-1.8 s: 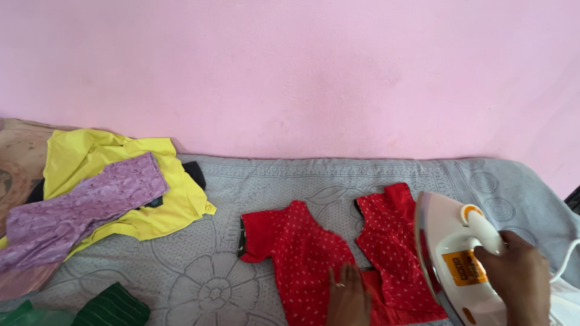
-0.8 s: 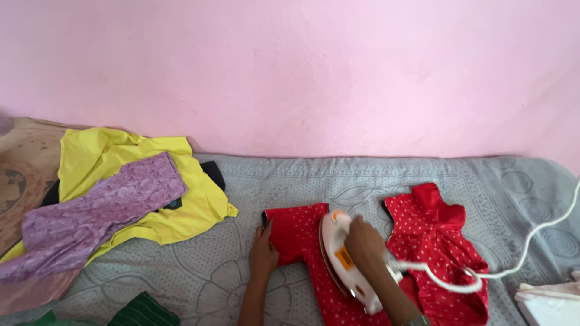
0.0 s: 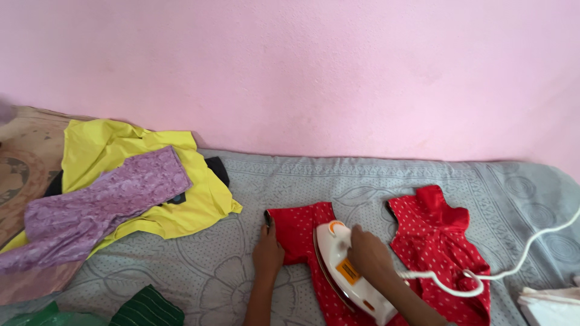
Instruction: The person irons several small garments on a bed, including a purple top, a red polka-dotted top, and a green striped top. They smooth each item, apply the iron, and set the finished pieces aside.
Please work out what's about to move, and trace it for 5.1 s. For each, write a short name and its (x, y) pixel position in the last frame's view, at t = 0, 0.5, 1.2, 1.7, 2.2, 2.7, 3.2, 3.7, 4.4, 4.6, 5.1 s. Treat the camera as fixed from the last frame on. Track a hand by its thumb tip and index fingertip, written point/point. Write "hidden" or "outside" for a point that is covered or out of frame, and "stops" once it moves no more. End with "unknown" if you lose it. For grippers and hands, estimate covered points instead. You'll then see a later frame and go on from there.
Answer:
white electric iron: (352, 270) (332, 244) (345, 246) (375, 292) (356, 268) (349, 310) (331, 298) (368, 311) (354, 273) (383, 300) (462, 279)
red polka-dotted blouse: (399, 267) (399, 267) (399, 267) (399, 267) (399, 262) (379, 270) (379, 265) (378, 268) (397, 266) (394, 256) (374, 278)
left hand: (276, 243)/(270, 218) (275, 248)/(265, 218) (273, 247)/(265, 217) (274, 248)/(264, 218) (282, 256)/(284, 234) (264, 237)/(263, 231) (272, 241)/(266, 232) (275, 241)/(267, 242) (272, 245)/(269, 241) (272, 244)/(267, 238) outside/(356, 290)
right hand: (353, 248)/(359, 239) (336, 222)/(336, 210) (344, 221)/(349, 215) (385, 277)/(387, 265) (356, 243)/(356, 238) (371, 314)/(371, 295) (337, 285)/(337, 270) (387, 310)/(390, 288) (356, 249)/(360, 240) (396, 287)/(395, 275) (475, 266)/(479, 244)

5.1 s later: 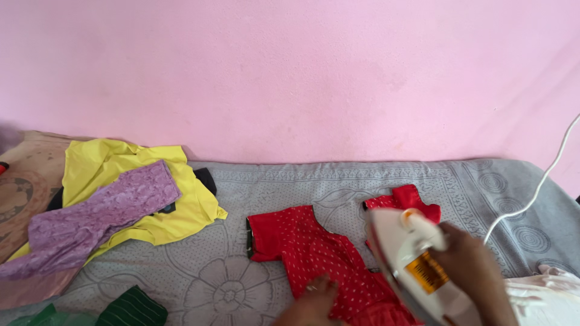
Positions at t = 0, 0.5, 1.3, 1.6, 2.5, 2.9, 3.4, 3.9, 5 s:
white electric iron: (420, 263) (478, 252) (384, 262) (353, 271) (317, 243) (310, 247) (300, 247) (312, 281) (304, 272)
red polka-dotted blouse: (349, 270) (358, 259) (357, 268) (390, 256) (380, 255) stops
left hand: outside/(333, 282) (363, 281)/(360, 272) (281, 243)/(273, 238) (269, 240)/(261, 232) (263, 242)/(264, 234) (255, 234)/(258, 231) (252, 232)/(252, 228) stops
right hand: (430, 250)/(435, 230) (497, 240)/(513, 233) (394, 249)/(399, 233) (353, 247)/(356, 241) (316, 230)/(312, 220) (309, 228)/(311, 220) (296, 225)/(300, 220) (310, 259)/(314, 251) (307, 245)/(309, 240)

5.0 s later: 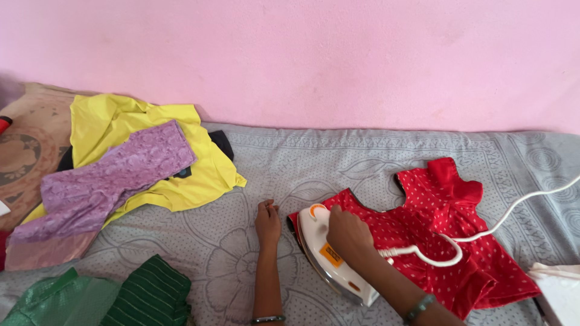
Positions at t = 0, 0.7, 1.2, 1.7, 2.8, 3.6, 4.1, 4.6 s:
white electric iron: (333, 254) (369, 271) (507, 247) (556, 255) (543, 255) (475, 244) (384, 241) (361, 203)
red polka-dotted blouse: (417, 237) (415, 235) (392, 236) (426, 235) (413, 200) (385, 187) (381, 170) (389, 172)
left hand: (270, 205)/(271, 202) (307, 214)/(300, 208) (320, 183)/(315, 172) (410, 212)/(415, 195) (389, 270)/(392, 259) (321, 167)/(296, 153) (327, 217)/(323, 201) (313, 215)/(304, 214)
right hand: (336, 226)/(339, 221) (376, 254)/(373, 241) (529, 239)/(543, 224) outside (566, 248)/outside (490, 235)/(496, 218) (390, 222)/(392, 212) (364, 181)/(366, 177)

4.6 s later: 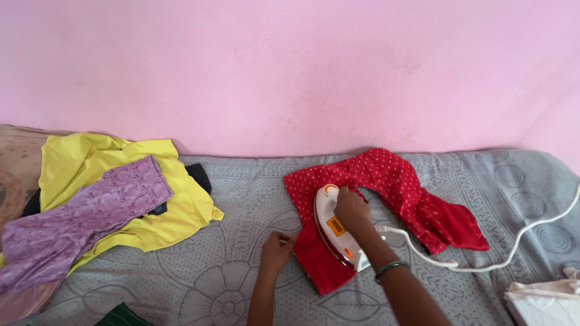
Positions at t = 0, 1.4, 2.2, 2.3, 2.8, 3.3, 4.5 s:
white electric iron: (341, 226) (384, 273) (453, 257) (452, 258) (383, 277) (361, 281) (352, 299)
red polka-dotted blouse: (367, 195) (367, 195) (351, 201) (357, 201) stops
left hand: (294, 240)/(286, 239) (291, 241)/(297, 231) (358, 259)/(351, 258) (366, 268)/(362, 268) (323, 263)/(309, 231) (304, 231)/(308, 219) (261, 214)/(273, 205)
right hand: (342, 204)/(345, 199) (388, 251)/(389, 242) (467, 245)/(479, 231) (464, 246)/(477, 231) (391, 255)/(390, 241) (366, 254)/(368, 249) (353, 276)/(355, 264)

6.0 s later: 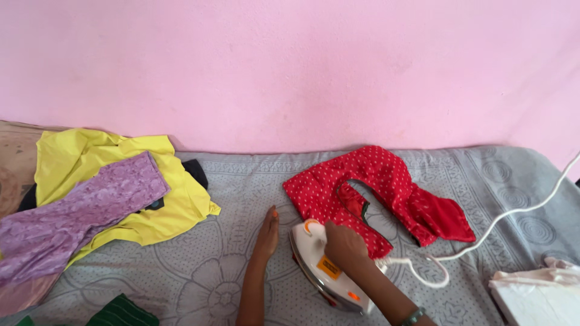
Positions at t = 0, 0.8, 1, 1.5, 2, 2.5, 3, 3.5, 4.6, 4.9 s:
white electric iron: (330, 264) (448, 246) (468, 249) (388, 255) (330, 261) (306, 211) (333, 268) (304, 207) (313, 224) (344, 265)
red polka-dotted blouse: (353, 195) (330, 210) (322, 197) stops
left hand: (275, 215)/(272, 207) (266, 236)/(253, 214) (323, 273)/(315, 241) (290, 227)/(283, 207) (272, 229)/(270, 211) (272, 234)/(266, 208) (274, 233)/(267, 206) (272, 237)/(266, 209) (274, 236)/(265, 212) (275, 226)/(269, 213)
right hand: (331, 241)/(333, 234) (461, 238)/(470, 220) (483, 240)/(495, 223) (392, 239)/(400, 227) (323, 241)/(332, 233) (305, 189)/(309, 183) (333, 248)/(337, 237) (302, 186)/(306, 179) (312, 202)/(315, 194) (346, 245)/(344, 234)

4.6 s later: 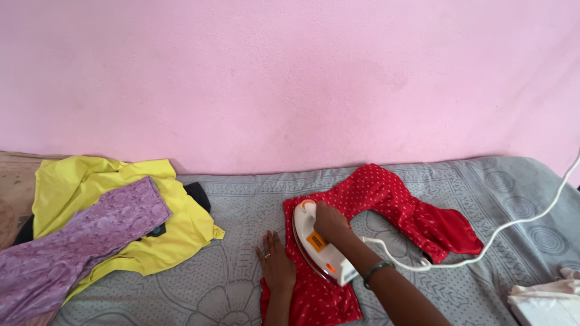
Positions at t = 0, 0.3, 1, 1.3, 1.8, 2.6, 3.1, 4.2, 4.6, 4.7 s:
white electric iron: (323, 243) (358, 286) (477, 261) (541, 273) (520, 275) (430, 288) (432, 307) (431, 299) (413, 252) (415, 264)
red polka-dotted blouse: (352, 210) (352, 210) (330, 223) (328, 229) (323, 239) (306, 245) stops
left hand: (283, 258)/(272, 233) (284, 247)/(277, 233) (297, 242)/(292, 233) (437, 258)/(432, 239) (391, 298)/(394, 259) (366, 270)/(352, 247) (356, 264)/(351, 235) (351, 265)/(347, 241) (346, 270)/(343, 244) (346, 268)/(343, 243)
right hand: (320, 220)/(323, 212) (359, 265)/(356, 253) (490, 253)/(502, 237) (559, 268)/(578, 254) (535, 264)/(549, 248) (437, 266)/(441, 258) (424, 279)/(443, 284) (420, 267)/(439, 272) (402, 223)/(418, 226) (403, 235)/(418, 237)

